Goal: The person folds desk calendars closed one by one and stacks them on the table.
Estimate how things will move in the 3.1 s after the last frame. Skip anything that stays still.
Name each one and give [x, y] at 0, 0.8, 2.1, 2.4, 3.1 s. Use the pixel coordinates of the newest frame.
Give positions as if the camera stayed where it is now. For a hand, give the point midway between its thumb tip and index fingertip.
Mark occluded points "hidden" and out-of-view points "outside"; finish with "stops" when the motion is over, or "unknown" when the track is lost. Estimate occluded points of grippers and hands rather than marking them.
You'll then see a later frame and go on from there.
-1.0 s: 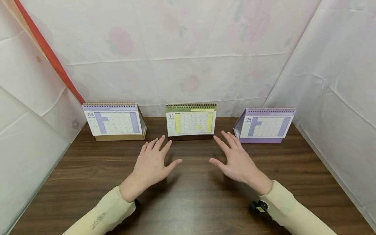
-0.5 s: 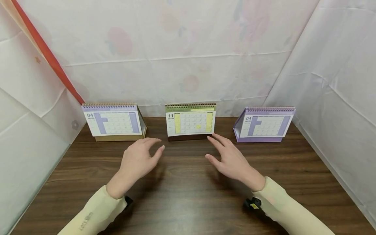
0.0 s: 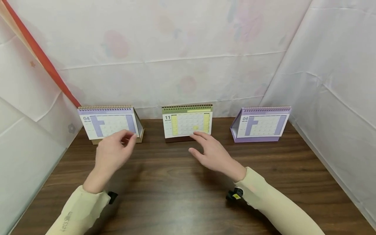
left hand: [129, 136] [76, 117] [70, 109] [73, 108] [74, 110]
right hand: [184, 142] [152, 124] [127, 117] [127, 118] [129, 121]

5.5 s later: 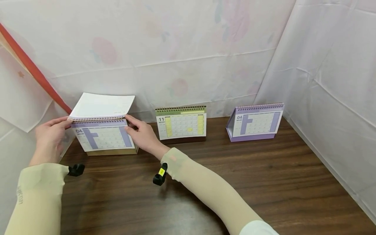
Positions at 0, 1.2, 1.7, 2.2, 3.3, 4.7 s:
right hand: [118, 121] [117, 117] [117, 118] [119, 123] [128, 128] [130, 128]

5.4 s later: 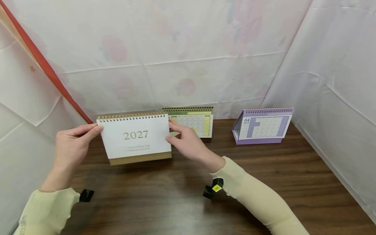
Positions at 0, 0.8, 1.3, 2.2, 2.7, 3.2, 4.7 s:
desk calendar with white cover and tan base: [136, 138] [185, 149] [194, 155] [195, 159] [195, 159] [195, 159] [193, 157]
left hand: [94, 126] [148, 136] [159, 145] [161, 154] [161, 158] [162, 165] [160, 153]
right hand: [160, 129] [212, 144] [222, 149] [219, 156] [218, 160] [219, 168] [216, 158]

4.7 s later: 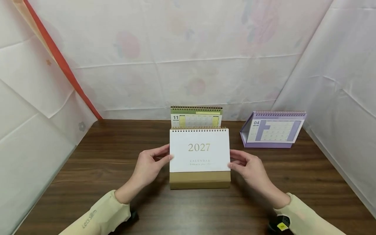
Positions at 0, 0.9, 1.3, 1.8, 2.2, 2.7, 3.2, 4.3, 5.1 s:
desk calendar with white cover and tan base: [200, 157] [201, 167] [201, 171] [202, 172] [201, 172] stops
left hand: [167, 151] [170, 161] [170, 164] [171, 167] [175, 176] [181, 189] [181, 190] [167, 173] [165, 174]
right hand: [223, 159] [221, 169] [221, 171] [223, 170] [219, 171] [209, 188] unknown

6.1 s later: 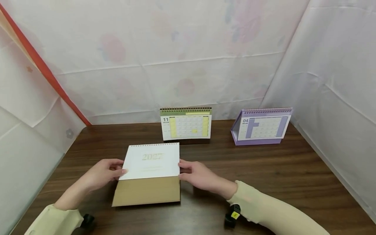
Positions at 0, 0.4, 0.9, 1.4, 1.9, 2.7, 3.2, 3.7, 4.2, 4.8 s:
desk calendar with white cover and tan base: [150, 172] [132, 173] [119, 176] [101, 174] stops
left hand: [120, 167] [101, 166] [87, 168] [86, 161] [118, 145] [154, 112] [157, 113] [160, 114] [159, 110] [157, 107]
right hand: [172, 169] [150, 171] [133, 174] [139, 168] [156, 150] [210, 113] [208, 114] [209, 113] [210, 109] [211, 106]

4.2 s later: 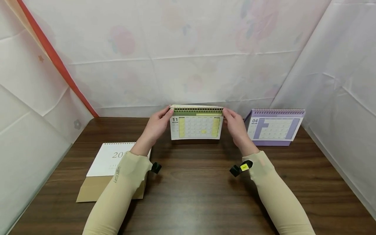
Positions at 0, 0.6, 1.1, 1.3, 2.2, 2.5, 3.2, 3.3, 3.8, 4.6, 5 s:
brown desk calendar with green-yellow pages: [197, 125] [196, 125] [197, 125] [197, 126] [197, 127] [197, 126] [197, 125] [197, 125] [196, 125] [197, 127] [197, 135]
left hand: [166, 106] [165, 103] [165, 105] [165, 108] [165, 111] [165, 113] [167, 119] [167, 120] [168, 122] [166, 124] [163, 132]
right hand: [219, 108] [220, 105] [220, 106] [221, 108] [220, 111] [219, 112] [217, 119] [216, 121] [216, 123] [219, 124] [221, 133]

